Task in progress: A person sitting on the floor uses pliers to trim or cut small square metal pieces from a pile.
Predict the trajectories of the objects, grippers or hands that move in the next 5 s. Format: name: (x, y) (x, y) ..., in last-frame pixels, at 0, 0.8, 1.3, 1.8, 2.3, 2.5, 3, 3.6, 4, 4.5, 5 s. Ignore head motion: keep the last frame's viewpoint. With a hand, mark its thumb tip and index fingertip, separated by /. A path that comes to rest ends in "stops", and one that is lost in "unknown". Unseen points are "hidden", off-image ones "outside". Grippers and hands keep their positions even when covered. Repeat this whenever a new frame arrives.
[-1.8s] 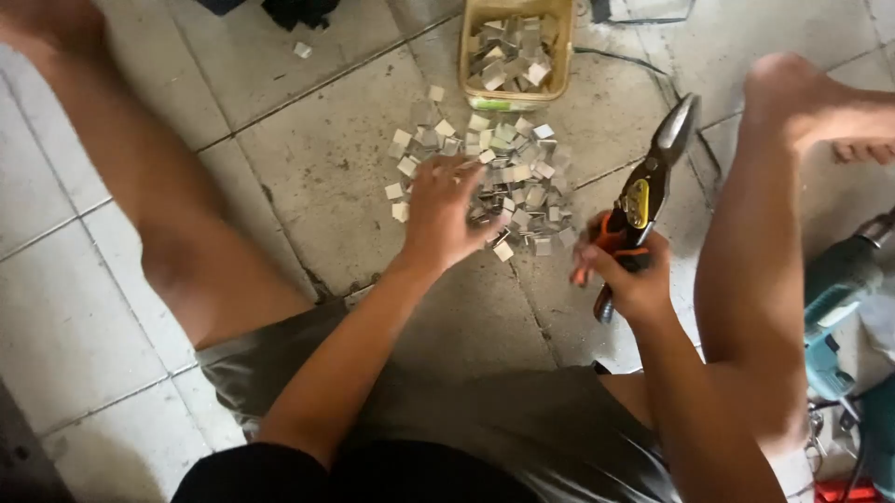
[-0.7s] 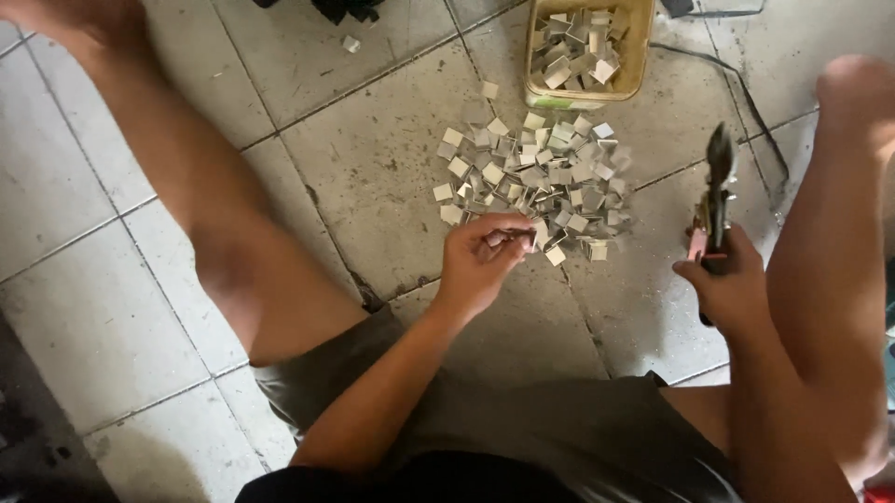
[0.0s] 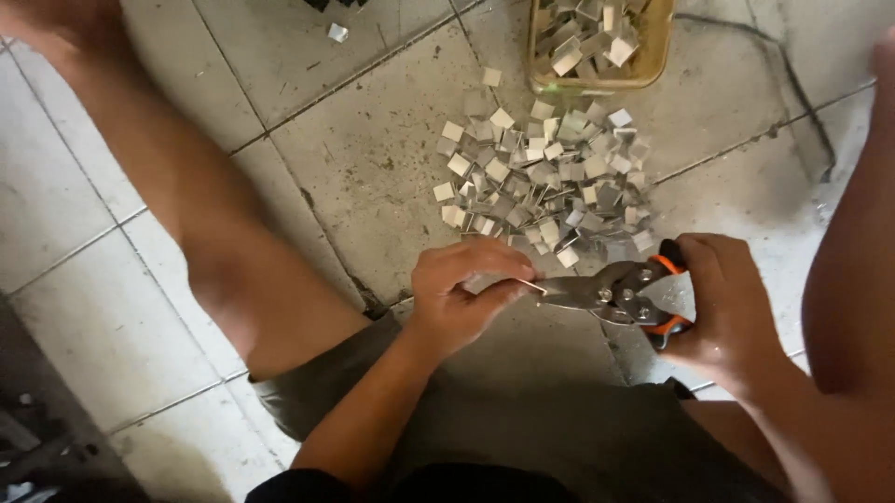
orange-and-black tin snips: (624, 293) (622, 293) (727, 213) (697, 208) (647, 226) (623, 234) (601, 258) (633, 245) (683, 197) (651, 210) (641, 211)
small square metal piece: (531, 285) (547, 297) (578, 68) hidden hidden hidden hidden hidden hidden hidden hidden
small square metal piece: hidden hidden hidden (530, 132) (527, 208) (522, 216) (527, 249) (542, 226) (606, 25) hidden hidden
small square metal piece: hidden hidden hidden hidden hidden hidden hidden hidden hidden (511, 123) (492, 154)
left hand: (531, 290)/(526, 273) (546, 299)/(544, 290) (605, 66)/(609, 40) (534, 142)/(535, 121) (527, 201)/(543, 197) (525, 227)/(535, 183) (529, 257)/(533, 207) (541, 241)/(537, 178) (600, 42)/(607, 3) (508, 133)/(514, 114) (490, 151)/(493, 139)
right hand: (655, 316)/(670, 244) (646, 273)/(669, 248) (718, 253)/(760, 225) (702, 249)/(748, 212) (668, 283)/(701, 222) (659, 288)/(676, 220) (649, 301)/(645, 230) (675, 279)/(678, 235) (692, 241)/(722, 205) (667, 266)/(694, 214) (663, 273)/(685, 221)

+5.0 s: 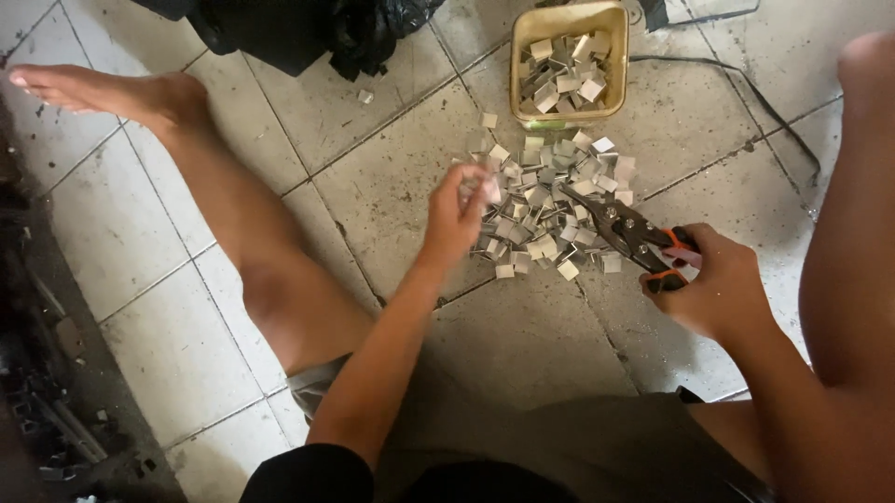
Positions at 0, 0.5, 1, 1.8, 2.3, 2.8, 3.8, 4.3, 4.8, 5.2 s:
orange-and-black tin snips: (629, 232) (597, 269) (593, 283) (686, 216) (648, 223) (630, 227) (590, 259) (586, 273) (644, 219) (617, 234)
small square metal piece: (489, 189) (510, 254) (505, 272) (543, 99) hidden hidden hidden hidden hidden hidden
small square metal piece: hidden hidden hidden hidden (488, 182) (490, 185) (507, 237) (503, 250) hidden hidden
left hand: (487, 187)/(488, 176) (516, 263)/(514, 244) (504, 275)/(501, 245) (558, 110)/(542, 79) (494, 184)/(494, 178) (481, 193)/(480, 184) (507, 242)/(502, 230) (502, 253)/(492, 241) (547, 125)/(541, 118) (507, 158)/(509, 153)
right hand: (656, 289)/(674, 239) (642, 313)/(640, 254) (642, 306)/(640, 261) (688, 256)/(717, 219) (667, 279)/(692, 229) (653, 290)/(676, 234) (637, 306)/(629, 246) (619, 290)/(620, 256) (653, 273)/(667, 232) (659, 282)/(663, 226)

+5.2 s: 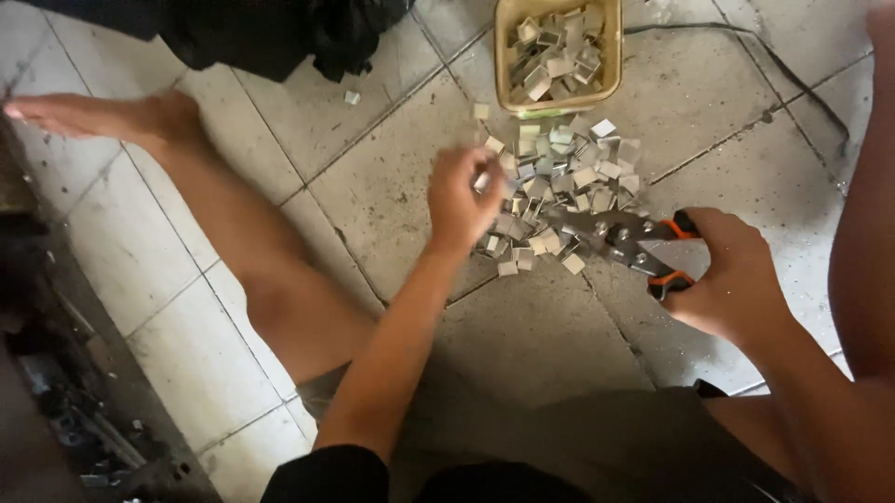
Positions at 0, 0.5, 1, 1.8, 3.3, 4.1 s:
orange-and-black tin snips: (621, 239) (608, 241) (576, 284) (661, 209) (582, 274) (589, 270)
small square metal piece: (484, 182) (499, 221) (492, 276) (549, 50) hidden hidden
left hand: (496, 164)/(496, 159) (494, 230)/(486, 212) (488, 281)/(473, 264) (534, 67)/(527, 38) (479, 260)/(464, 239) (484, 269)/(467, 258)
right hand: (670, 291)/(672, 229) (656, 297)/(660, 228) (608, 309)/(601, 255) (670, 265)/(688, 214) (607, 321)/(598, 246) (615, 263)/(621, 264)

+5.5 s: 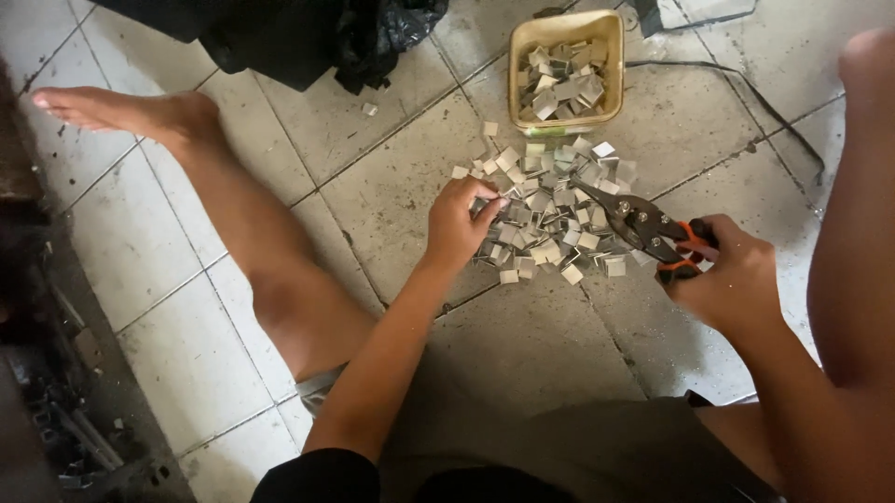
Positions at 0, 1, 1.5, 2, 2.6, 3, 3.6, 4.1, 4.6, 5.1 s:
orange-and-black tin snips: (643, 226) (584, 260) (578, 271) (576, 275) (587, 279) (533, 291) (550, 274) (601, 275) (568, 281) (567, 291)
small square metal piece: (501, 198) (498, 249) (503, 256) (503, 264) (505, 297) (516, 272) (498, 291) (476, 261) (477, 263) (479, 273)
left hand: (502, 203)/(491, 200) (499, 250)/(497, 243) (498, 254)/(498, 246) (496, 262)/(496, 253) (504, 286)/(507, 288) (517, 274)/(516, 270) (494, 282)/(492, 263) (475, 259)/(468, 251) (467, 262)/(467, 254) (475, 269)/(476, 263)
right hand: (675, 264)/(690, 230) (627, 292)/(622, 246) (607, 303)/(607, 253) (597, 287)/(602, 245) (598, 320)/(585, 294) (573, 325)/(566, 306) (583, 306)/(587, 267) (609, 314)/(605, 278) (575, 319)/(590, 267) (604, 316)/(586, 268)

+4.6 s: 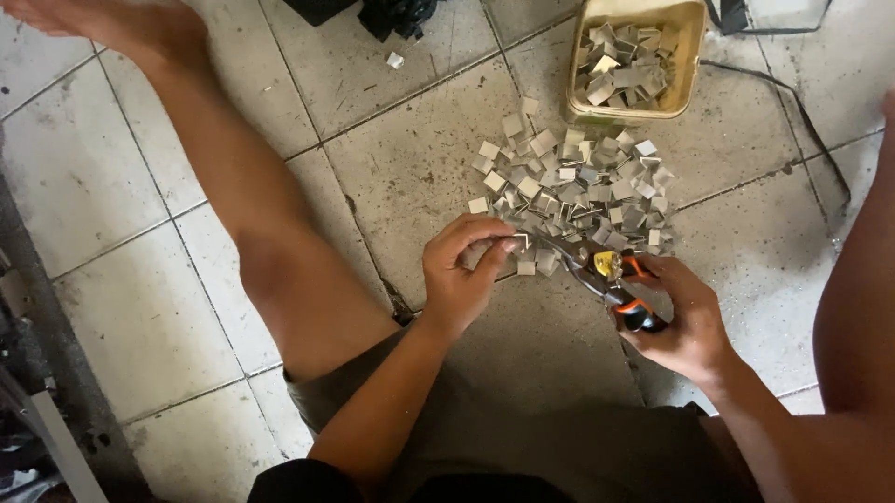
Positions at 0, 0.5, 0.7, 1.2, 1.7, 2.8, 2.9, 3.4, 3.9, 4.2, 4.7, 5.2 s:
orange-and-black tin snips: (601, 271) (593, 280) (596, 278) (602, 270) (659, 259) (703, 217) (713, 203) (700, 216) (611, 251) (598, 263) (592, 264) (583, 269)
small square metal piece: (520, 242) (522, 253) (521, 256) (540, 233) (631, 222) (598, 120) (630, 44) hidden hidden hidden hidden hidden
small square metal piece: hidden hidden hidden hidden hidden hidden hidden (515, 166) (520, 227) (512, 232) (512, 234) (514, 246)
left hand: (509, 239)/(511, 231) (517, 248)/(521, 242) (513, 256)/(511, 243) (534, 242)/(534, 224) (615, 220)/(630, 202) (603, 136)/(609, 114) (619, 64)/(630, 27) (517, 171)/(519, 160) (513, 228)/(514, 213) (511, 239)/(511, 212) (506, 240)/(506, 223) (506, 247)/(510, 238)
right hand: (602, 310)/(628, 259) (626, 310)/(620, 259) (630, 310)/(632, 261) (653, 329)/(645, 248) (692, 308)/(729, 235) (697, 266)/(727, 224) (698, 259)/(734, 216) (693, 258)/(728, 214) (642, 301)/(656, 237) (626, 304)/(631, 245) (611, 306)/(621, 238) (606, 297)/(604, 267)

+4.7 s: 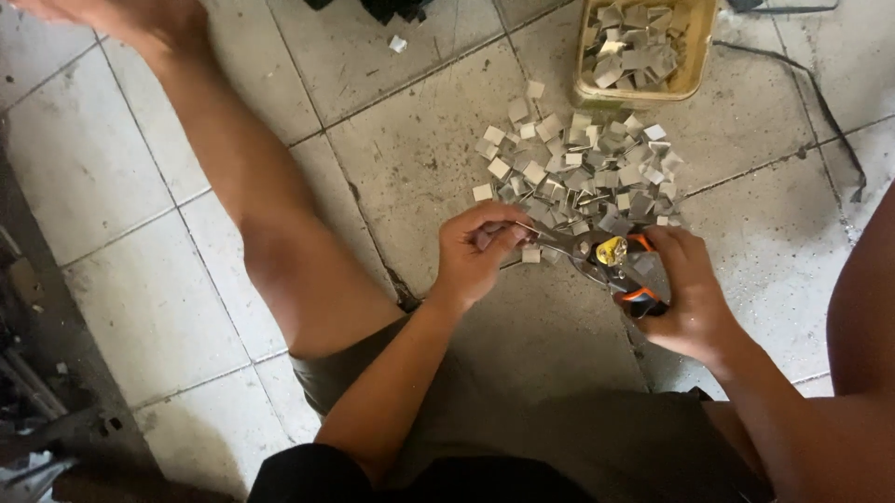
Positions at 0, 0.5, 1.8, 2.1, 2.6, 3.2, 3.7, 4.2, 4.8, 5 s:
orange-and-black tin snips: (607, 258) (596, 263) (655, 245) (718, 198) (670, 208) (648, 216) (614, 250) (618, 263) (670, 209) (689, 193)
small square metal piece: (527, 228) (529, 240) (536, 215) (643, 65) hidden hidden hidden hidden hidden hidden
small square metal piece: hidden hidden hidden hidden (536, 169) (524, 169) (535, 217) (547, 240) (578, 157) (642, 23)
left hand: (520, 234)/(522, 217) (521, 240)/(525, 232) (530, 214)/(533, 203) (617, 106)/(622, 70) (539, 177)/(541, 158) (537, 178)/(535, 175) (535, 223)/(531, 207) (540, 240)/(538, 230) (581, 170)/(579, 159) (627, 47)/(640, 21)
right hand: (625, 301)/(638, 232) (619, 292)/(618, 262) (651, 267)/(660, 244) (684, 252)/(723, 222) (666, 266)/(696, 219) (657, 277)/(680, 216) (636, 304)/(649, 233) (648, 288)/(657, 234) (672, 265)/(697, 225) (682, 252)/(716, 213)

